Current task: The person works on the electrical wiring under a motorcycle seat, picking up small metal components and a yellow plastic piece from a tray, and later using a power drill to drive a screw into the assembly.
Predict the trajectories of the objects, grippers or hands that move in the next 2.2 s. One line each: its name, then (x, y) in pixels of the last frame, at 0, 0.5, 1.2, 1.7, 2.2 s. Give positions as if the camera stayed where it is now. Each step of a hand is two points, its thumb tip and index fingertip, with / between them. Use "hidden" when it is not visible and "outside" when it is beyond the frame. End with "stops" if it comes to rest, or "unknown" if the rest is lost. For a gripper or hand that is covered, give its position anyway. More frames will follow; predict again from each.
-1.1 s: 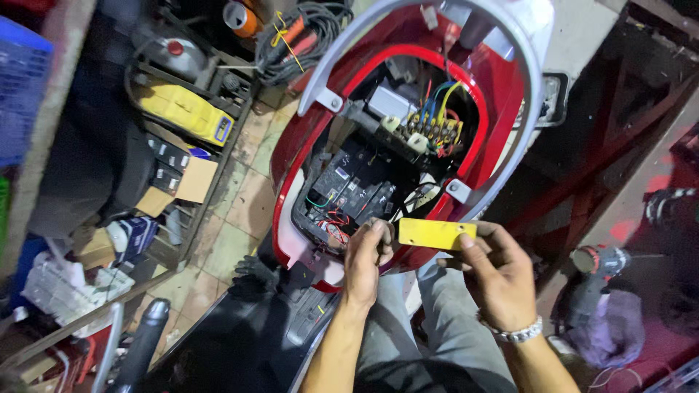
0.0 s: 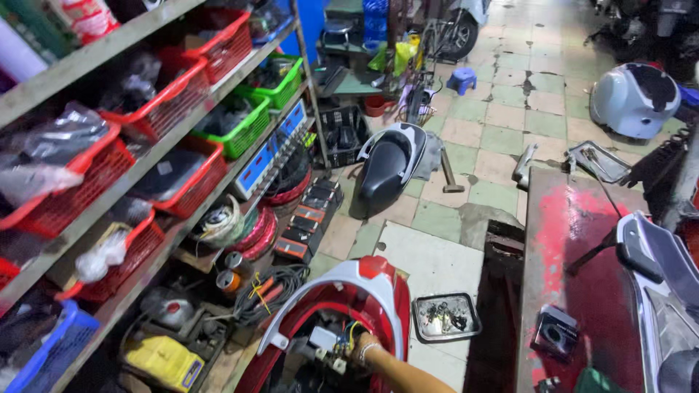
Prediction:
yellow rectangular plastic piece: hidden hidden (333, 383) (350, 363) (351, 357)
right hand: (342, 355)/(354, 343) (349, 352)/(357, 348) (362, 345)/(373, 354) (363, 347)/(360, 357) (363, 346)/(361, 360)

